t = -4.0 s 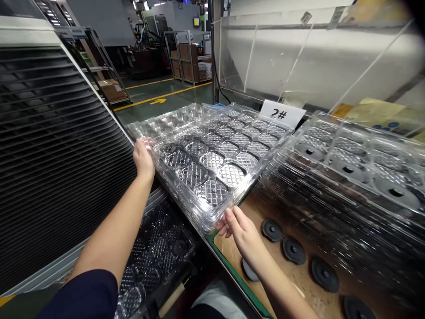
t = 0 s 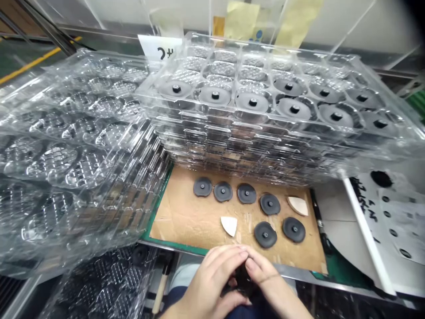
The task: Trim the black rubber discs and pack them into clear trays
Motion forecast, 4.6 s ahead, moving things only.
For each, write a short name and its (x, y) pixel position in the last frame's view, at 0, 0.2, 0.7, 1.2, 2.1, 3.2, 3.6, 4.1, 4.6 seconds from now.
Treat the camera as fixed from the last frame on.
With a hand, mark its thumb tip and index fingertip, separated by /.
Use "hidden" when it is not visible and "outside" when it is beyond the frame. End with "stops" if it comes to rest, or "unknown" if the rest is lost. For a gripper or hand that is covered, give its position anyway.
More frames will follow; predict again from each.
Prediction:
right hand: (244, 259)/(224, 250) (240, 253)/(222, 248) (239, 254)/(222, 250) (239, 255)/(221, 250) stops

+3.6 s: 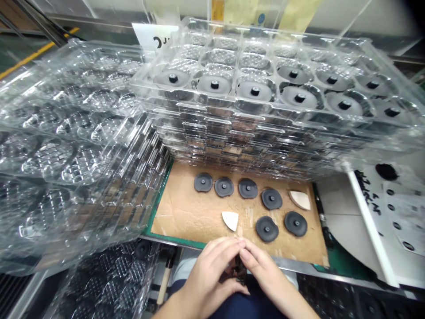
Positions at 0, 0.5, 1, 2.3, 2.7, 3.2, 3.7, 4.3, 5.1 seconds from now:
black rubber disc: (240, 268) (240, 268) (240, 268) (211, 233) (214, 243) (218, 245) (227, 249) (226, 239) (232, 258)
white wedge-shaped pad: (230, 220) (230, 220) (230, 220) (228, 236) (235, 241) (236, 250) (240, 237) (271, 246) (240, 235)
left hand: (249, 295)/(246, 246) (247, 294)/(246, 244) (248, 294)/(246, 245) (202, 244)/(201, 215) (209, 264)/(201, 223) (218, 268)/(203, 224) (231, 267)/(213, 225) (220, 257)/(210, 215) (232, 263)/(226, 221)
right hand: (238, 248)/(223, 249) (237, 248)/(224, 249) (237, 248)/(225, 250) (232, 250)/(225, 232) (236, 262)/(223, 247) (241, 270)/(226, 253) (256, 250)/(240, 231) (282, 240)/(261, 239) (260, 258)/(247, 244)

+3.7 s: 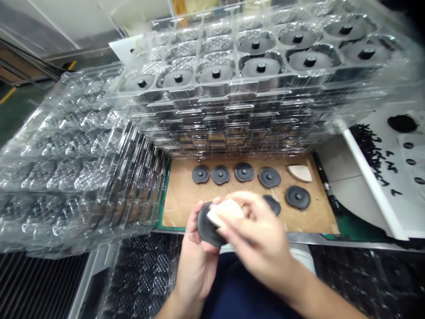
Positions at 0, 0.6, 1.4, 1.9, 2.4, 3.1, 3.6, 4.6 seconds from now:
black rubber disc: (212, 224) (213, 217) (221, 232) (224, 226) (224, 250) (219, 228) (220, 229) (224, 252)
white wedge-shaped pad: (225, 213) (266, 220) (223, 211) (242, 227) (245, 231) (248, 234) (248, 235) hidden
left hand: (213, 237)/(200, 207) (204, 231)/(201, 200) (216, 234)/(217, 203) (218, 247)/(219, 205) (218, 238)/(230, 211) (205, 240)/(219, 208) (208, 240)/(220, 208) (214, 245)/(228, 209)
right hand: (236, 220)/(220, 206) (272, 212)/(256, 215) (237, 226)/(225, 216) (242, 225)/(231, 224) (219, 225)/(203, 230) (240, 225)/(232, 221) (239, 228)/(229, 223) (229, 229)/(208, 231)

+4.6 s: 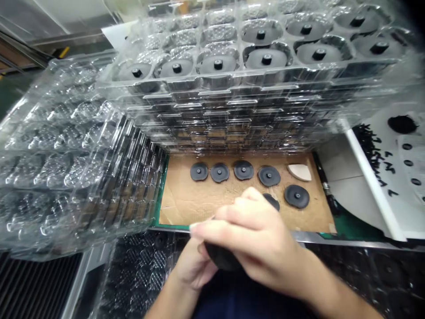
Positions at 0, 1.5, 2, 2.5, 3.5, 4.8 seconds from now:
black rubber disc: (223, 253) hidden (221, 235) (218, 229) (214, 219) (209, 240)
white wedge-shaped pad: hidden hidden (243, 240) hidden hidden (244, 230)
left hand: (214, 248)/(228, 209) (218, 239)/(221, 207) (224, 252)/(224, 208) unknown
right hand: (230, 231)/(208, 233) (220, 237)/(201, 225) (253, 243)/(230, 230) (221, 228)/(198, 234) (216, 239)/(198, 231) (246, 217)/(238, 211)

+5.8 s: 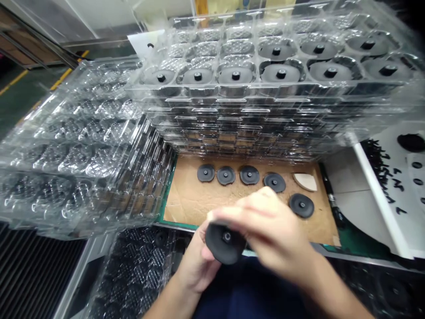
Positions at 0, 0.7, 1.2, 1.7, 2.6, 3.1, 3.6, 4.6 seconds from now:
black rubber disc: (226, 239) (219, 217) (223, 232) (221, 235) (218, 242) (212, 229) (213, 224) (217, 256)
white wedge-shaped pad: hidden hidden (240, 236) (243, 238) (248, 240) (241, 230) (211, 225) hidden
left hand: (213, 250)/(226, 213) (214, 236)/(213, 204) (211, 251)/(220, 208) unknown
right hand: (238, 224)/(218, 222) (228, 241)/(210, 226) (250, 240)/(232, 234) (233, 229)/(212, 232) (246, 229)/(236, 225) (244, 228)/(229, 225) (233, 233)/(218, 215) (219, 222)/(200, 229)

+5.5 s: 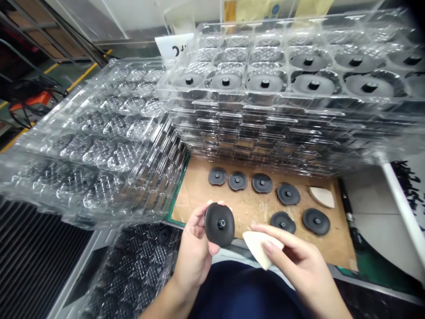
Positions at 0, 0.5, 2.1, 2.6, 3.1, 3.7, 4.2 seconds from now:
black rubber disc: (220, 224) (227, 235) (243, 263) (228, 244) (225, 241) (247, 250) (256, 281)
white wedge-shaped pad: (262, 247) (263, 251) hidden hidden (236, 213) stops
left hand: (221, 241)/(209, 206) (223, 264)/(215, 210) (246, 267)/(258, 239) (221, 252)/(237, 224) (200, 235)/(233, 217) (252, 277)/(225, 214) outside/(242, 209)
right hand: (258, 242)/(248, 232) (263, 243)/(252, 234) (247, 242)/(225, 245) (234, 212)/(226, 211) (253, 223)/(244, 222) (279, 245)/(272, 240) (272, 301)/(270, 287)

